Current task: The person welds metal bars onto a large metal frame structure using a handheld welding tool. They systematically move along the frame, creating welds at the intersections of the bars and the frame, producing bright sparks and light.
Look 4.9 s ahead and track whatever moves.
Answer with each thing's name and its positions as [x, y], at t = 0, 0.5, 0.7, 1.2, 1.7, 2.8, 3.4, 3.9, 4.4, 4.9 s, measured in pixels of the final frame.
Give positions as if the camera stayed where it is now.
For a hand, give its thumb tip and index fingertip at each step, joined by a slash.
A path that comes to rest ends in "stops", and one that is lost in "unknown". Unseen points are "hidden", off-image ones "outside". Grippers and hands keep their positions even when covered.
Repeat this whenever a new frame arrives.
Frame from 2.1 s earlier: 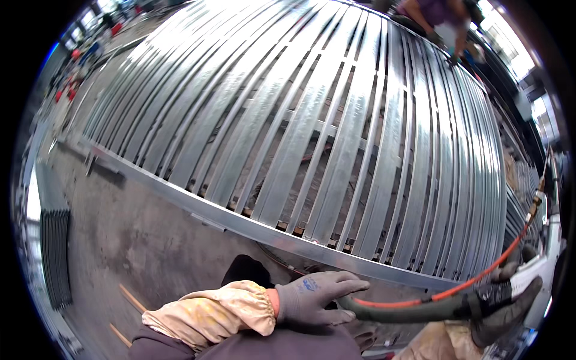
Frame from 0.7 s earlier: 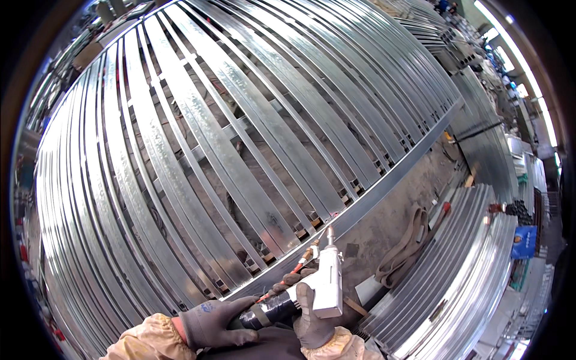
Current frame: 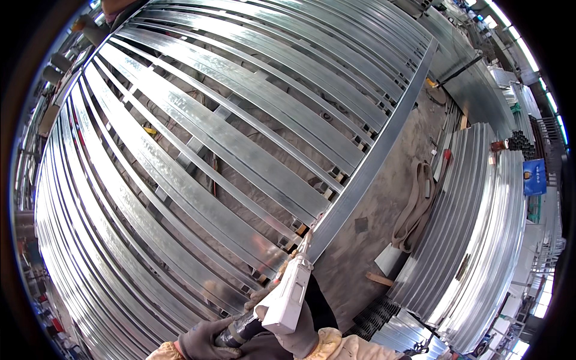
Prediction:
right hand: [257, 312]/[265, 295] [254, 309]/[265, 289] [253, 308]/[268, 285] [254, 309]/[271, 281] [253, 307]/[259, 291] [256, 304]/[260, 291] [252, 304]/[258, 291] [248, 309]/[265, 283] stops

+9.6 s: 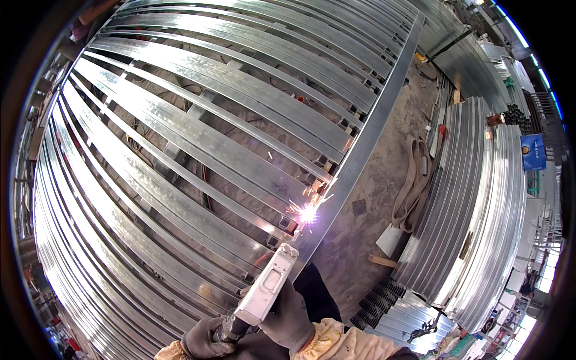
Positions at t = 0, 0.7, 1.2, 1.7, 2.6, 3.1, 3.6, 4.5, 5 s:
right hand: [244, 308]/[256, 281] [243, 308]/[254, 282] [245, 311]/[247, 287] [243, 314]/[244, 293] [242, 316]/[244, 295] stops

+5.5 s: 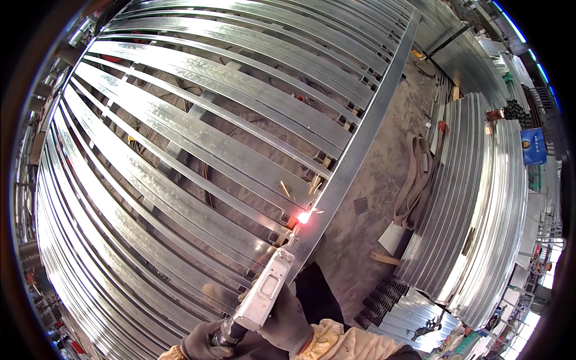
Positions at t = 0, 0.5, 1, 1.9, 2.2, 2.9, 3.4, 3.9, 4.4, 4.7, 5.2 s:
white handheld laser welding gun with hose: [265, 290] [271, 276] stops
left hand: [236, 356]/[236, 335] [241, 350]/[243, 324] [242, 345]/[243, 324] stops
right hand: [243, 315]/[249, 290] [246, 301]/[262, 269] [246, 296]/[261, 259] unknown

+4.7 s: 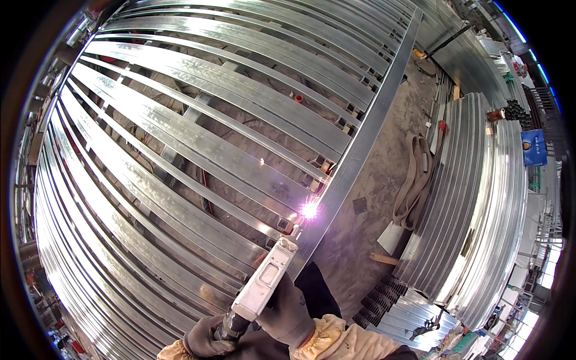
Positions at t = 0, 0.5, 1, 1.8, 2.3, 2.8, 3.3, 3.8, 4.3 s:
right hand: [241, 306]/[258, 263] [241, 304]/[261, 274] [242, 304]/[260, 275] [240, 305]/[258, 278] [239, 305]/[259, 277] stops

